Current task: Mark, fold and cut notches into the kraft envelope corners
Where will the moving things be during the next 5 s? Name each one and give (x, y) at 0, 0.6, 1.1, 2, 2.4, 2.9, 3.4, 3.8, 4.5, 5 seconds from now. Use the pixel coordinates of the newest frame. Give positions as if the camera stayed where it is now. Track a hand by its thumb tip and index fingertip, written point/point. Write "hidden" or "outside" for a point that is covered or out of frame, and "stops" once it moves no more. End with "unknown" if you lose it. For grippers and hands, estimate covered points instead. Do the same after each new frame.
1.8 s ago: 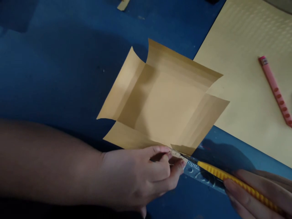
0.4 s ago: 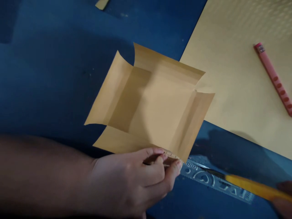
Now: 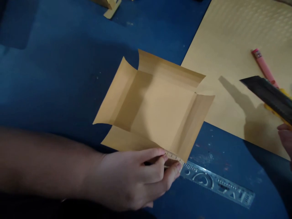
kraft paper envelope blank: (155, 109) (155, 109) (155, 109) (158, 106) (158, 108) (155, 119) (140, 139) (132, 140) (112, 139) (111, 139)
clear plastic stencil ruler: (206, 179) (206, 179) (192, 174) (184, 169) (185, 171) (186, 172) (184, 160) (186, 157) (174, 160) (172, 165)
left hand: (157, 197)/(173, 175) (156, 196)/(168, 183) (154, 195)/(172, 181) (138, 82)/(151, 57) (130, 89)/(162, 58) (133, 85)/(154, 66) (90, 134)/(129, 116) (112, 116)/(109, 111) (133, 188)/(153, 162) (123, 206)/(146, 168)

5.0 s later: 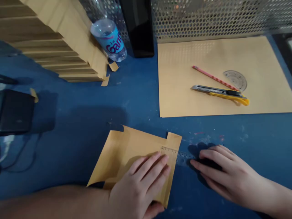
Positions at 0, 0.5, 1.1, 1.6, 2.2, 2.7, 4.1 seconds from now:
left hand: (168, 206)/(170, 168) (162, 186)/(169, 161) stops

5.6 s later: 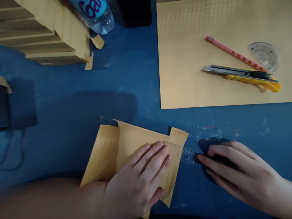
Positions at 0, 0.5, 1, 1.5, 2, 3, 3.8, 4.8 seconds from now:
yellow utility knife: (243, 77) (243, 77) (243, 77) (243, 77) (236, 74) (208, 139) (205, 141) (202, 143)
clear plastic stencil ruler: (195, 157) (195, 156) (193, 152) (195, 147) (203, 153) stops
left hand: (165, 184)/(171, 159) (169, 190)/(172, 159) (179, 205)/(174, 158) (183, 210)/(180, 156) (185, 210)/(183, 157) outside/(182, 156) (185, 218)/(182, 155) outside/(182, 155)
right hand: (214, 168)/(198, 160) (214, 167)/(199, 160) (212, 166)/(199, 159) (213, 170)/(199, 161) (239, 100)/(235, 87) (220, 155)/(219, 161) (213, 154)/(207, 157) (215, 157)/(204, 160)

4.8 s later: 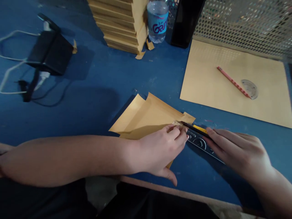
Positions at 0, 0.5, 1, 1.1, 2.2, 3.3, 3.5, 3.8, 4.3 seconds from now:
kraft paper envelope blank: (151, 124) (151, 124) (151, 124) (151, 124) (151, 124) (151, 124) (151, 124) (151, 124) (151, 130)
yellow utility knife: (202, 131) (206, 133) (220, 138) (233, 125) (235, 111) stops
clear plastic stencil ruler: (200, 144) (200, 144) (200, 144) (200, 144) (200, 144) (200, 144) (200, 144) (200, 144) (193, 142)
small kraft paper scrap: hidden hidden (187, 121) (187, 121) (194, 117) (192, 136) (175, 109) (155, 49) (154, 50)
left hand: (177, 186)/(186, 136) (177, 186)/(186, 137) (176, 187)/(186, 137) (176, 187)/(186, 137) (175, 184)/(187, 136) (184, 143)/(179, 144) (177, 113)/(176, 116) (164, 66)/(159, 58) (148, 106)/(145, 97)
right hand: (210, 138)/(205, 134) (221, 141)/(211, 137) (232, 142)/(229, 139) (232, 128)/(238, 122) (191, 117)/(192, 110) (193, 144)/(196, 133) (197, 138)/(194, 125) (194, 131)/(191, 126) (192, 159)/(192, 147)

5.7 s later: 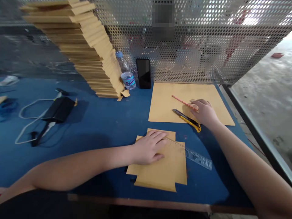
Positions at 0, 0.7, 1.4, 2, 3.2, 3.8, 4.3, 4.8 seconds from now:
yellow utility knife: (188, 120) (179, 107) (173, 108) stops
clear plastic stencil ruler: (188, 153) (176, 143) (173, 141) (172, 137) (171, 133) (171, 132) (171, 131) (170, 129)
pink pencil: (185, 103) (185, 103) (186, 98) (188, 114) (187, 119) (187, 118) (187, 119) (187, 126)
left hand: (163, 155)/(167, 142) (158, 140)/(165, 141) (156, 141)/(166, 140) (156, 139)/(165, 138) stops
right hand: (190, 109)/(189, 104) (176, 110)/(177, 106) (189, 100)/(187, 100) (183, 117)/(177, 117) (179, 123)/(178, 122) (180, 122)/(180, 122) (180, 122)/(181, 122) (178, 128)/(178, 128)

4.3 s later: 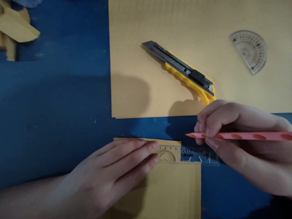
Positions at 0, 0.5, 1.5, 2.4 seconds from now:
pink pencil: (247, 136) (239, 163) (227, 169) (225, 168)
right hand: (208, 134)/(213, 141) (197, 148)/(202, 163) (189, 148)/(201, 165) (182, 149)/(205, 165)

